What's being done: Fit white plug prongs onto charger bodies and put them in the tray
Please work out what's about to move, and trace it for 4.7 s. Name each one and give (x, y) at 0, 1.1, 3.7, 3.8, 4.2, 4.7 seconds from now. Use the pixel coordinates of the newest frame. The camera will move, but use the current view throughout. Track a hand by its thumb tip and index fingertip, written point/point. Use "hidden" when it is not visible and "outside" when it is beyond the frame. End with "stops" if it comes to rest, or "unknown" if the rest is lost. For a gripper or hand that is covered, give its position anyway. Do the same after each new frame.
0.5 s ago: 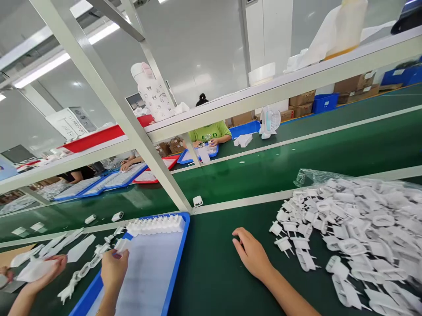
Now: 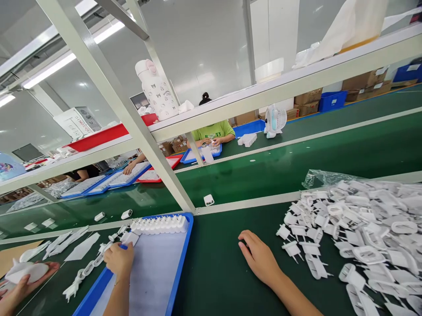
white charger body: (209, 200) (245, 208) (250, 235) (248, 236) (247, 232) (250, 229)
white plug prong cap: hidden (281, 229) hidden (258, 225) stops
left hand: (132, 241)/(122, 243) (238, 203)/(246, 203) (265, 237)/(263, 229) (262, 236)/(259, 228) (260, 237)/(257, 228) (258, 234)/(258, 225)
right hand: (243, 242)/(240, 242) (286, 232)/(282, 225) unknown

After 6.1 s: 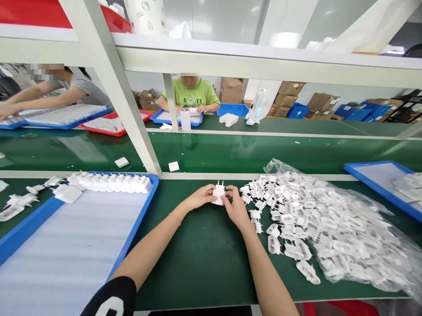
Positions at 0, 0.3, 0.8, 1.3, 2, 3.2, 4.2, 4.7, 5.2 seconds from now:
white charger body: (219, 197) (211, 199) (201, 210) (53, 198) (67, 196) (80, 192) stops
white charger body: (173, 166) (173, 166) (173, 166) (173, 166) (173, 166) (221, 189) (223, 191) (222, 199) (223, 201)
white charger body: (121, 162) (121, 162) (121, 162) (121, 162) (121, 162) (121, 162) (229, 180) (229, 182) (222, 182)
white plug prong cap: (220, 188) (212, 189) (201, 198) (43, 196) (57, 192) hidden hidden hidden hidden
white plug prong cap: hidden hidden hidden hidden hidden (243, 196) (241, 186) (224, 194) (223, 196)
left hand: (219, 199)/(220, 192) (212, 202)/(211, 192) (201, 217)/(200, 203) (70, 199)/(44, 193) (80, 197)/(70, 206) (217, 191)/(221, 174) (221, 200)/(214, 175) (222, 205)/(219, 180) (220, 198)/(218, 179)
right hand: (224, 197)/(225, 188) (214, 208)/(214, 191) (203, 218)/(201, 201) (199, 217)/(198, 198) (198, 216)/(195, 202) (243, 200)/(246, 196) (245, 185)/(246, 186) (228, 196)/(224, 196) (227, 199)/(225, 197)

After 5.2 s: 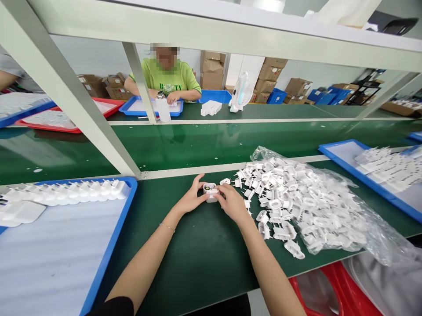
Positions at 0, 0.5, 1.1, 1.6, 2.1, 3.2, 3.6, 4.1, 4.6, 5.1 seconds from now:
white charger body: (208, 187) (207, 185) (200, 186) (201, 187) (200, 186) (195, 191) (187, 194) hidden hidden (198, 160)
white plug prong cap: (225, 182) (225, 181) (210, 180) (210, 183) (209, 184) (201, 176) (197, 174) (209, 168) (225, 172) (194, 153)
left hand: (209, 194)/(205, 174) (201, 196)/(209, 180) (209, 191)/(209, 189) (209, 192)/(208, 189) (209, 191)/(210, 188) (198, 177)/(203, 177) (192, 171)/(201, 173) (200, 205)/(199, 181) (218, 202)/(222, 186) (197, 168)/(187, 151)
right hand: (216, 193)/(214, 191) (232, 184)/(226, 175) (212, 181)/(213, 180) (213, 182)/(210, 182) (213, 183)/(210, 183) (228, 167)/(225, 165) (191, 201)/(198, 176) (253, 210)/(223, 179) (284, 184)/(241, 178) (243, 159)/(231, 146)

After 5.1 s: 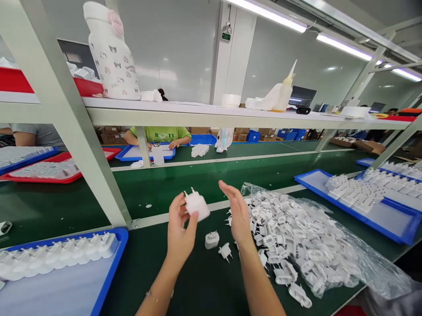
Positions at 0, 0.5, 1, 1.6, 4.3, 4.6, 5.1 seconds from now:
white charger body: (212, 241) (212, 241) (109, 265) outside hidden hidden hidden
white charger body: (198, 208) (211, 231) (102, 255) outside hidden hidden hidden
white charger body: hidden (35, 231) (35, 231) (35, 231) (192, 218) (200, 241) (202, 240)
white plug prong cap: (212, 236) (212, 236) (108, 260) outside hidden hidden hidden
white plug prong cap: (191, 197) (211, 226) (101, 250) outside hidden hidden hidden
white plug prong cap: (225, 251) (225, 251) (225, 251) (225, 251) hidden (220, 226) (221, 224)
left hand: (195, 212)/(185, 197) (209, 246)/(213, 225) (109, 272)/(102, 246) (19, 294)/outside (201, 220)/(189, 206) (202, 245)/(199, 238) (207, 248)/(207, 242)
right hand: (231, 201)/(221, 190) (216, 244)/(217, 239) (219, 234)/(216, 232) (217, 235)/(214, 235) unknown

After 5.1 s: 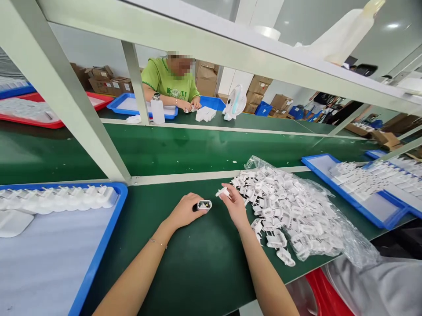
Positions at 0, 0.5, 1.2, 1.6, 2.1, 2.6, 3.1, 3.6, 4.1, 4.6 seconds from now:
white charger body: (204, 205) (204, 209) (211, 213) (205, 208) (206, 208) (206, 207) (203, 210) (213, 206) (216, 211) hidden
white plug prong cap: (223, 192) (220, 193) (217, 197) (208, 203) (207, 204) (207, 203) (205, 199) (214, 201) (215, 202) hidden
left hand: (206, 211)/(207, 206) (198, 217)/(207, 196) (210, 219)/(208, 213) (207, 213)/(202, 210) (207, 213)/(204, 208) (205, 207)/(205, 208) (204, 204)/(205, 201) (214, 216)/(213, 196) (218, 208)/(213, 199) (26, 250)/(7, 234)
right hand: (222, 194)/(224, 187) (220, 193)/(222, 193) (219, 199)/(217, 197) (210, 204)/(206, 204) (209, 205)/(206, 204) (207, 207)/(206, 204) (209, 203)/(207, 199) (222, 199)/(212, 203) (224, 207)/(220, 195) (219, 213)/(212, 206)

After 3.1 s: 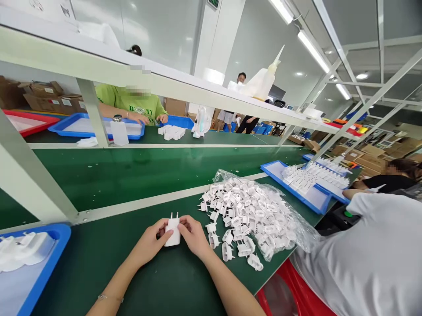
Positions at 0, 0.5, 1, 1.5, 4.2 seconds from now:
white charger body: (173, 235) (183, 229) (185, 235) hidden hidden
white plug prong cap: (173, 222) (182, 222) (183, 222) hidden hidden
left hand: (173, 228)/(175, 224) (184, 239)/(183, 217) (186, 229)/(181, 221) outside (211, 213)/(210, 221)
right hand: (179, 226)/(177, 222) (190, 219)/(181, 225) (192, 226)/(189, 215) (187, 234)/(181, 228) unknown

